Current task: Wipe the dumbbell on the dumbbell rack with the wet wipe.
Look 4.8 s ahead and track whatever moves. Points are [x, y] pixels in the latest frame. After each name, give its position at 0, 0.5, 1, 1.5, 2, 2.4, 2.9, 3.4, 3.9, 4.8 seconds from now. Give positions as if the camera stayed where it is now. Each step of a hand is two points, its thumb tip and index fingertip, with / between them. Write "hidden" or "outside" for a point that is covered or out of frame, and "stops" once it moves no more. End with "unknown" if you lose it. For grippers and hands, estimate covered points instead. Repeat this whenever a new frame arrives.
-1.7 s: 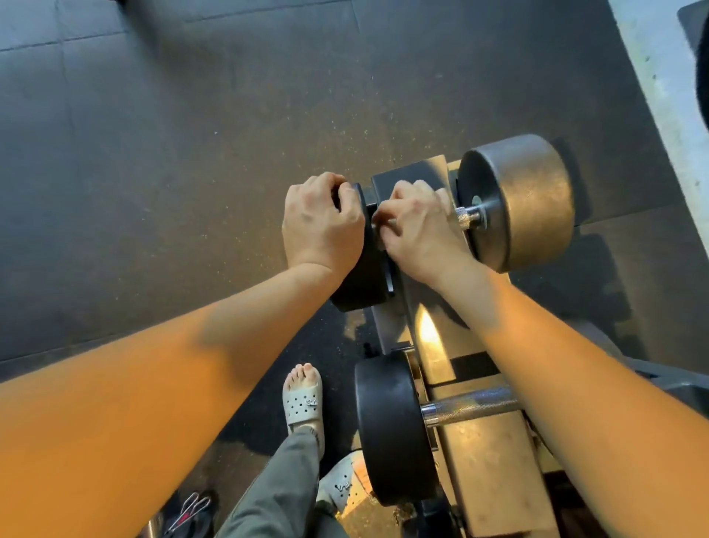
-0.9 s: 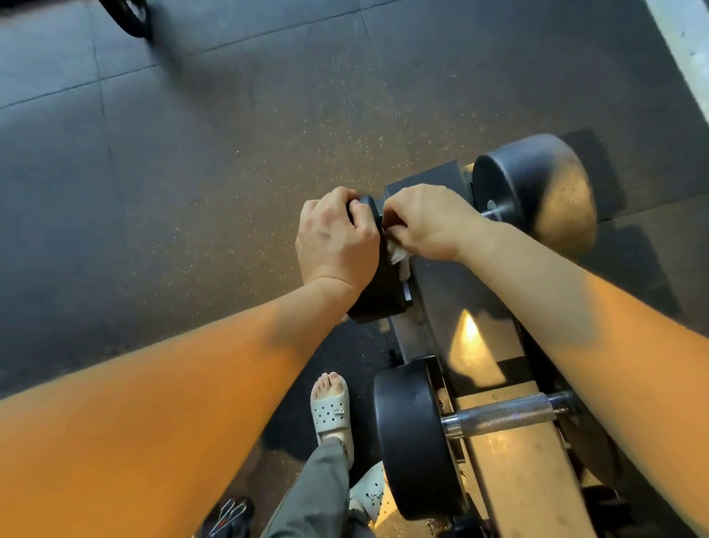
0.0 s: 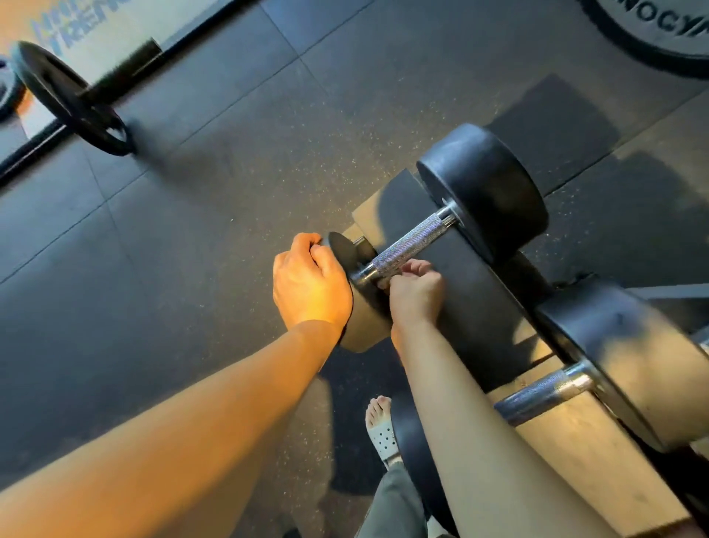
crumpled white wet wipe: [388, 280] [424, 263] [425, 246] [390, 263] [385, 272] [387, 269] [402, 242] [411, 238] [381, 267] [410, 245]
left hand: [306, 247]/[320, 240] [307, 247]/[319, 240] [305, 246]/[317, 239] [305, 246]/[318, 239] [306, 246]/[317, 239] [309, 247]/[324, 244] [320, 244]/[331, 240] [428, 222]/[411, 223] [393, 262]/[386, 252] [436, 205]/[439, 225]
right hand: [392, 286]/[392, 269] [429, 256]/[433, 254] [446, 227]/[447, 239] [383, 255]/[385, 276] [409, 245]/[405, 266] [416, 235]/[413, 262] [392, 252]/[392, 279] [473, 216]/[464, 215] [518, 127]/[499, 155] [516, 128]/[499, 162]

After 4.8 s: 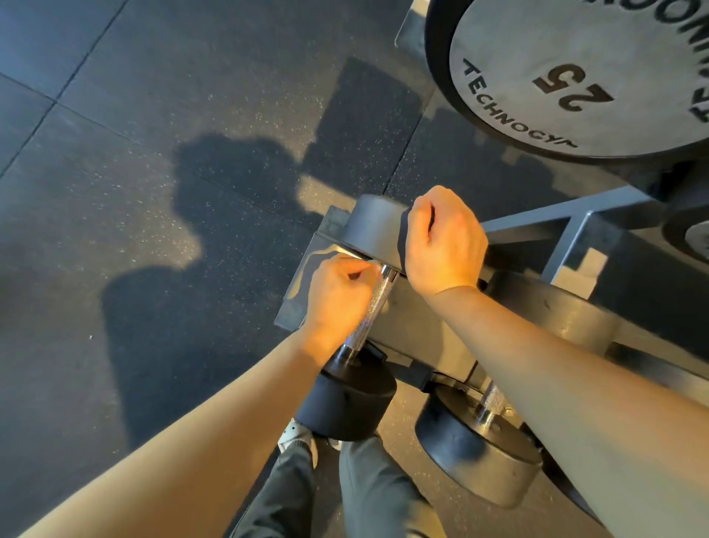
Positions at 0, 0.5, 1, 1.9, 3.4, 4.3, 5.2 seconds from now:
crumpled white wet wipe: [373, 316] [383, 299] [373, 285] [388, 327] [380, 305] [383, 313] hidden
left hand: [372, 267]/[382, 282] [380, 270]/[385, 270] [368, 275]/[379, 276] [400, 309]/[381, 322] [418, 193]/[402, 216] stops
right hand: [424, 196]/[414, 219] [423, 198]/[414, 218] [424, 199]/[414, 219] [399, 321]/[401, 326] [374, 304]/[365, 321] [385, 310]/[367, 314] [371, 328]/[379, 321]

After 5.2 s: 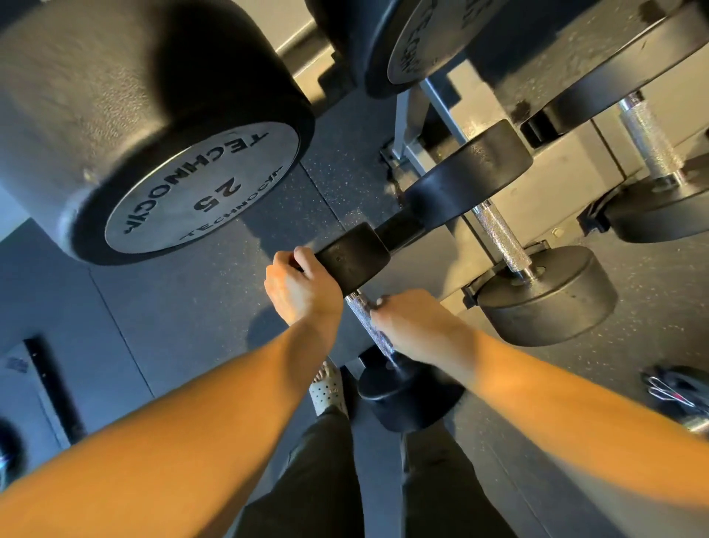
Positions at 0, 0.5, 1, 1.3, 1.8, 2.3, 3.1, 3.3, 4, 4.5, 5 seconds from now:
crumpled white wet wipe: hidden hidden [293, 340] outside outside outside outside [64, 13] outside outside hidden
left hand: [292, 253]/[307, 265] [293, 253]/[300, 257] [276, 317]/[292, 311] outside outside outside outside outside outside outside outside
right hand: [385, 332]/[384, 323] [385, 345]/[390, 341] [317, 331]/[302, 378] outside outside outside outside outside outside outside [88, 54]/[130, 66]

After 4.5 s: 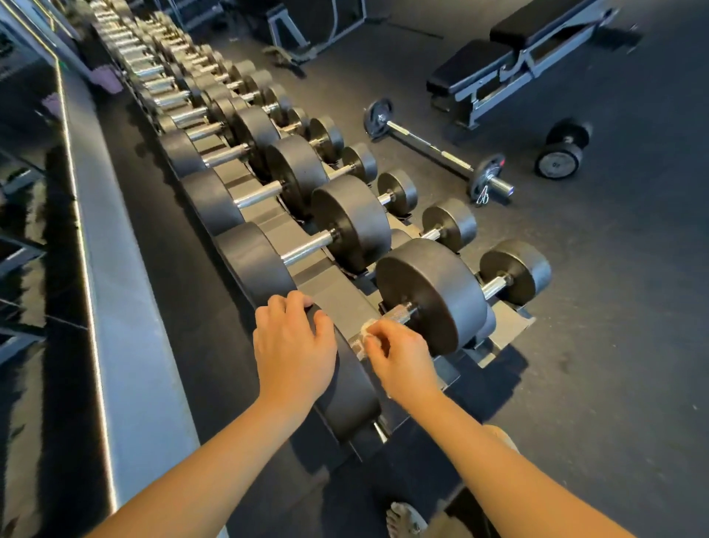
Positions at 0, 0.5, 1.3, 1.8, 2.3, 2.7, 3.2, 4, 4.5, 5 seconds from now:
crumpled white wet wipe: [364, 335] hidden hidden hidden [407, 300] hidden hidden [407, 339] [398, 347] [410, 314]
left hand: [318, 308]/[315, 301] [355, 302]/[355, 298] [393, 300]/[399, 315] [412, 335]/[399, 307] [415, 308]/[406, 308] [413, 320]/[421, 318] [417, 323]/[408, 317] [381, 329]/[390, 338] [374, 334]/[383, 336] [406, 316]/[426, 324]
right hand: [369, 334]/[366, 338] [390, 322]/[392, 310] [402, 248]/[392, 250] [403, 249]/[392, 248] [403, 249]/[395, 252] [397, 252]/[395, 254] [393, 252]/[389, 254] stops

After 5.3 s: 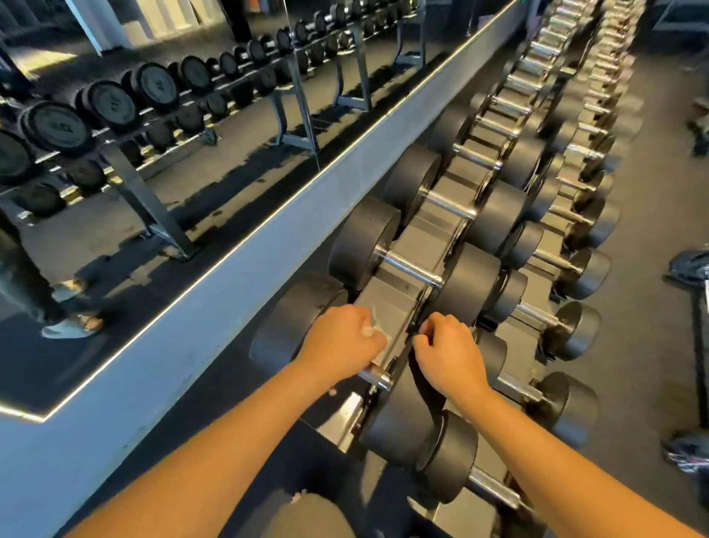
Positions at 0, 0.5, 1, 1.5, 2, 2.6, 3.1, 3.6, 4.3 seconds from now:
crumpled white wet wipe: [373, 328] [421, 249] [432, 275] [422, 280] [420, 280] [419, 280] [416, 276] [413, 273] [412, 272]
left hand: [378, 335]/[359, 343] [413, 241]/[411, 246] [426, 269]/[426, 275] [434, 274]/[429, 279] [421, 293]/[431, 287] [432, 278]/[430, 281] [425, 294]/[428, 285] [424, 272]/[419, 274] [428, 265]/[422, 275]
right hand: [421, 332]/[420, 336] [479, 268]/[473, 271] [481, 243]/[473, 245] stops

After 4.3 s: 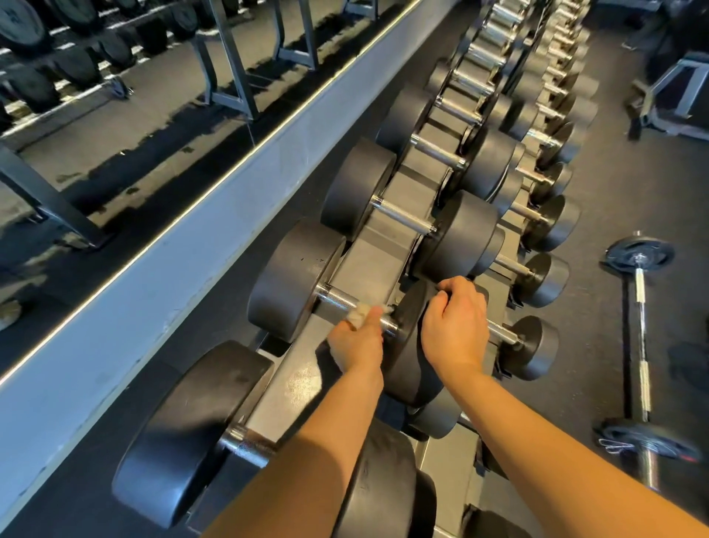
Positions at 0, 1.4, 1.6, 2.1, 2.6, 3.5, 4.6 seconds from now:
crumpled white wet wipe: [360, 315] [339, 309] [337, 309] [331, 309] [338, 307] [337, 332] [331, 295]
left hand: [380, 308]/[373, 317] [353, 346]/[366, 342] [326, 294]/[335, 307] [342, 234]/[342, 237] [340, 231]/[347, 229] [340, 231]/[343, 236] [339, 230]/[342, 235]
right hand: [446, 289]/[438, 285] [348, 303]/[355, 304] [336, 286]/[335, 303] [328, 293]/[334, 298] [334, 288]/[333, 298] [342, 332]/[347, 329] [326, 300]/[316, 293]

